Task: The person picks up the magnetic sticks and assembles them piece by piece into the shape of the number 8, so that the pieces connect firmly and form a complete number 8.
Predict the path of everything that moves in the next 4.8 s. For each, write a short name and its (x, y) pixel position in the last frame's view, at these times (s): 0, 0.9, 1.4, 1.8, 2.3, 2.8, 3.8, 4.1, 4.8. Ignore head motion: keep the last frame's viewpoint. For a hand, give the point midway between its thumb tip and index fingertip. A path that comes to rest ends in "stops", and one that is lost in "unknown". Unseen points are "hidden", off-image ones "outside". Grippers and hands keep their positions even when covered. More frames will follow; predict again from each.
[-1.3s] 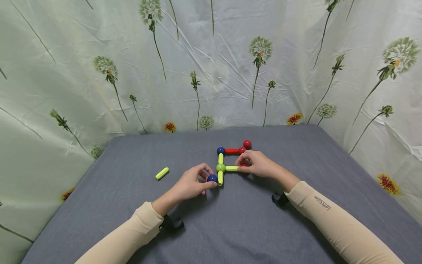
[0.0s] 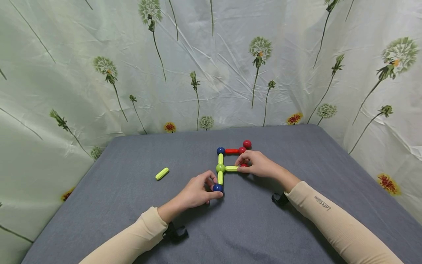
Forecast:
right hand: (235, 169) (236, 169) (235, 169) (235, 169) (236, 167) (250, 161) (280, 176) (285, 181) (289, 187)

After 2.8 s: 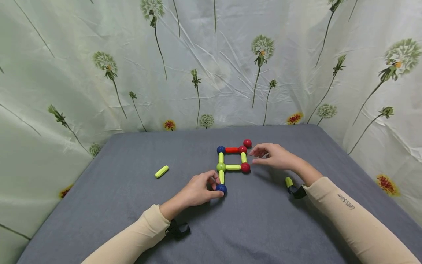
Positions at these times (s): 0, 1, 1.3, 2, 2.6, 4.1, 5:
lime green magnetic stick: (289, 183) (289, 183) (289, 183) (290, 187) (291, 189) (261, 182) (248, 184)
right hand: (250, 160) (281, 176) (285, 180) (289, 187) (291, 190) (262, 186) (249, 188)

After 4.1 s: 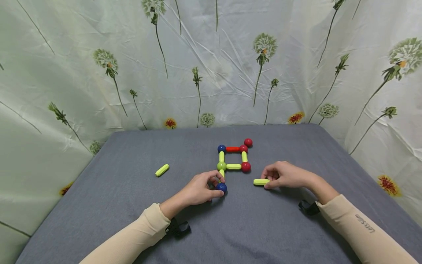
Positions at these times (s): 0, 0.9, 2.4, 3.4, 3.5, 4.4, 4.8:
lime green magnetic stick: (262, 182) (249, 183) (236, 188) stops
right hand: (263, 186) (249, 188) (237, 192) (237, 193) (237, 192) (242, 178) (247, 164)

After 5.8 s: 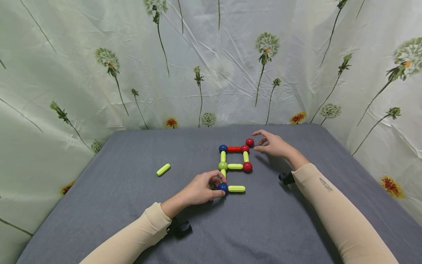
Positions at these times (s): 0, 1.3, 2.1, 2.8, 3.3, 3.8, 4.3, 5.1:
red magnetic ball: (250, 142) (252, 144) (258, 150) (262, 155) (261, 161) (260, 168) (258, 177) (253, 185)
right hand: (253, 142) (249, 145) (255, 151) (259, 157) (258, 163) (257, 170) (255, 180) (250, 188)

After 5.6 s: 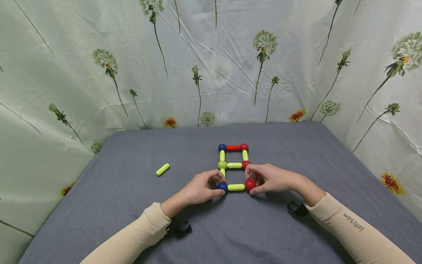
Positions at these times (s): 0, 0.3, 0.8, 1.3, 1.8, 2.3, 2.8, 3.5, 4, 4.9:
lime green magnetic stick: (163, 169) (163, 169) (163, 169) (163, 169) (163, 169) (163, 169) (163, 169) (163, 169) (164, 169) (172, 168)
left hand: (223, 189) (223, 189) (223, 189) (223, 189) (218, 181) (202, 167) (179, 156) (162, 161) (164, 168) (171, 166)
right hand: (247, 188) (247, 188) (247, 189) (248, 189) (248, 183) (250, 174) (253, 165) (251, 163) (248, 163) (247, 166)

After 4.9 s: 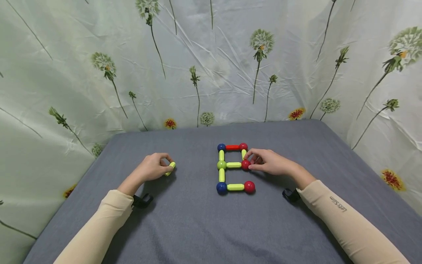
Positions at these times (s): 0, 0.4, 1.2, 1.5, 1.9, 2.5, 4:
lime green magnetic stick: (170, 169) (183, 169) (216, 172) (227, 173) (237, 173) (246, 173) (250, 175)
left hand: (170, 167) (184, 167) (216, 171) (227, 172) (235, 171) (245, 171) (247, 172)

